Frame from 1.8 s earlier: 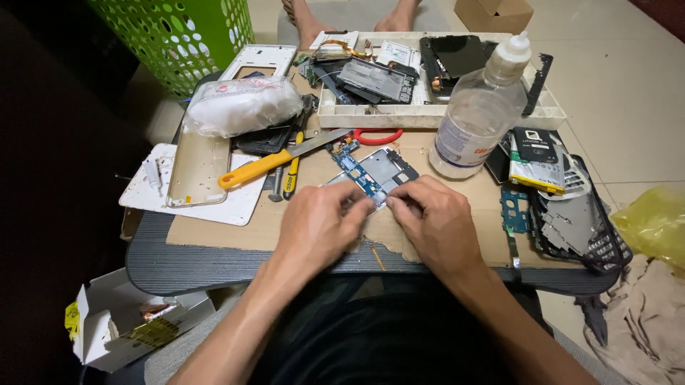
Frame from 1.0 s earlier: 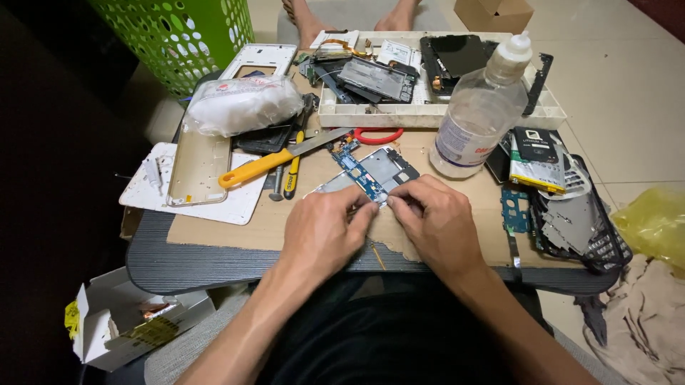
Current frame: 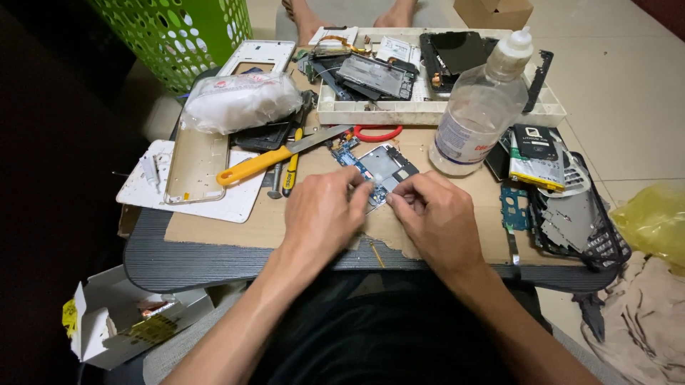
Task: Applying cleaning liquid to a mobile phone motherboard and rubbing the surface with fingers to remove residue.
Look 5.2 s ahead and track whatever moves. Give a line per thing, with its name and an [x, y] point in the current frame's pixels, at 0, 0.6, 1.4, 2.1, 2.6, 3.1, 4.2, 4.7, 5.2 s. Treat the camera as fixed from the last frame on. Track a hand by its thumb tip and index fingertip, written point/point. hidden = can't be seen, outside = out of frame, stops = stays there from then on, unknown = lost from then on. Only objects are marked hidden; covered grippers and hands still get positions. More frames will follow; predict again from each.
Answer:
small white cotton wad: [376, 187] [381, 184] [385, 199] [381, 195] [369, 184] [372, 186] [370, 189] [368, 186] [379, 199]
thin metal tweezers: [356, 187] [355, 190] [363, 200] [355, 198] [343, 195] [344, 196] [344, 198] [339, 192] [354, 204]
left hand: [364, 188]/[361, 194] [364, 191]/[360, 194] [373, 205]/[371, 206] [365, 201]/[362, 204] [356, 192]/[356, 195] [357, 198]/[357, 199] [361, 197]/[359, 197] [357, 189]/[353, 192] [367, 202]/[363, 209]
right hand: [394, 197]/[394, 197] [398, 194]/[398, 186] [398, 198]/[400, 201] [402, 195]/[403, 194] [377, 203]/[390, 192] [374, 197]/[381, 173] [381, 192]/[375, 184] [383, 199]/[391, 187] [394, 201]/[388, 189]

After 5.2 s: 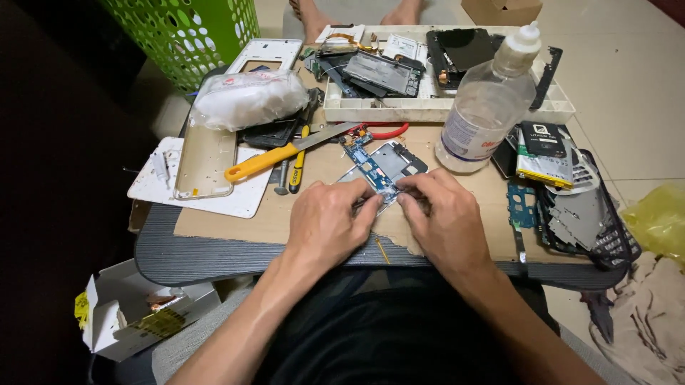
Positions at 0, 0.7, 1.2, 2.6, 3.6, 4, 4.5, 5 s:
blue phone motherboard: [370, 170] [370, 171] [369, 170] [371, 171] [381, 179] stops
small white cotton wad: [387, 196] [389, 194] [388, 195] [349, 161] [378, 175] [374, 174] [375, 178] [377, 179]
thin metal tweezers: [362, 201] hidden hidden [320, 176] hidden hidden hidden hidden
left hand: [375, 199]/[371, 206] [377, 205]/[374, 208] [371, 200]/[370, 207] [338, 168]/[340, 172] [369, 185]/[366, 193] [362, 180]/[362, 190] stops
right hand: [402, 198]/[396, 186] [405, 194]/[395, 191] [405, 194]/[397, 190] [380, 193]/[393, 180] [410, 188]/[403, 185] stops

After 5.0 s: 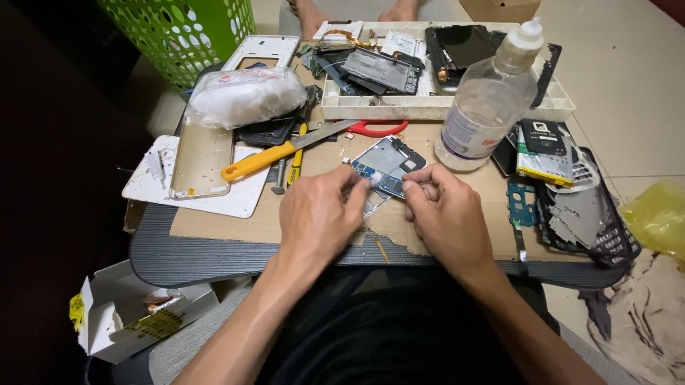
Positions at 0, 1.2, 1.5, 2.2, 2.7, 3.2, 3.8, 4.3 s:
small white cotton wad: [376, 178] [364, 172] [361, 171] [353, 168] [364, 164] stops
thin metal tweezers: hidden hidden hidden [332, 180] [344, 180] [348, 184] [343, 174] [342, 178]
left hand: [360, 185]/[359, 194] [363, 181]/[360, 184] [353, 180]/[353, 186] [344, 176]/[344, 181] [350, 185]/[355, 178] [359, 185]/[361, 194] [352, 175]/[346, 180] [355, 179]/[355, 185]

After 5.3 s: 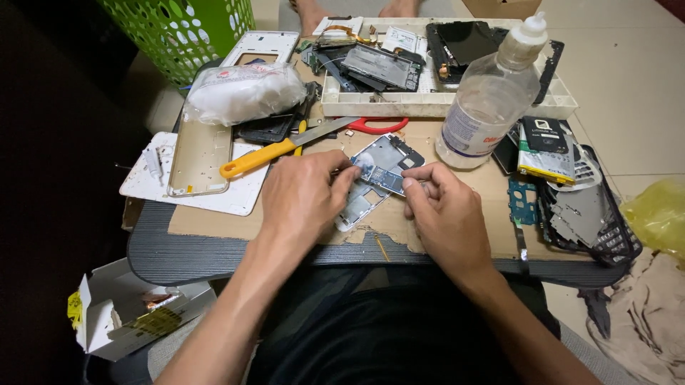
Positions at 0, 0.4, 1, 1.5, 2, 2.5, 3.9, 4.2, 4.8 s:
blue phone motherboard: [378, 176] [378, 177] [357, 180] [361, 189] [361, 195] [361, 197] [367, 178] stops
small white cotton wad: [365, 160] [365, 160] [365, 160] [365, 160] [365, 160] [377, 167] [384, 173] [380, 182] [382, 179]
thin metal tweezers: [339, 171] [337, 176] hidden hidden [328, 154] [330, 156] [348, 183] [348, 191] [336, 188]
left hand: [350, 175]/[349, 176] [357, 179]/[357, 181] [327, 161]/[330, 165] [330, 151]/[329, 157] [333, 188]/[320, 175] [330, 189]/[322, 179] [356, 189]/[361, 176] [363, 189]/[367, 184] [352, 183]/[360, 180]
right hand: [411, 185]/[404, 178] [411, 185]/[405, 177] [387, 200]/[382, 183] [386, 201]/[385, 192] [386, 191]/[376, 173] [386, 168]/[379, 164] [397, 179]/[389, 172] [390, 183]/[380, 177] [389, 181]/[380, 173]

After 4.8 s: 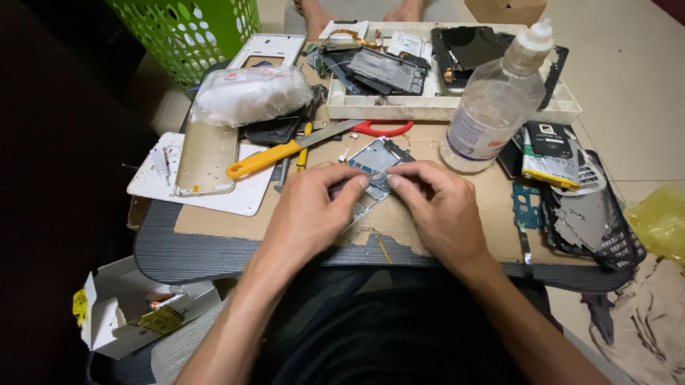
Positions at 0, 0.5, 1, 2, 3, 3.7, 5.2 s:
blue phone motherboard: [372, 176] [373, 177] [384, 183] [385, 185] [375, 178] stops
small white cotton wad: [389, 181] [386, 184] hidden hidden [339, 164] [351, 168] [346, 166]
left hand: [358, 184]/[367, 181] [359, 194]/[368, 192] [357, 178]/[357, 180] [362, 182]/[355, 188] [330, 172]/[331, 177] [350, 184]/[348, 197] [341, 175]/[337, 181]
right hand: [395, 183]/[386, 175] [389, 190]/[405, 164] [385, 182]/[399, 152] [381, 187]/[383, 177] [383, 186]/[385, 170] [382, 186]/[380, 174] [383, 186]/[378, 174]

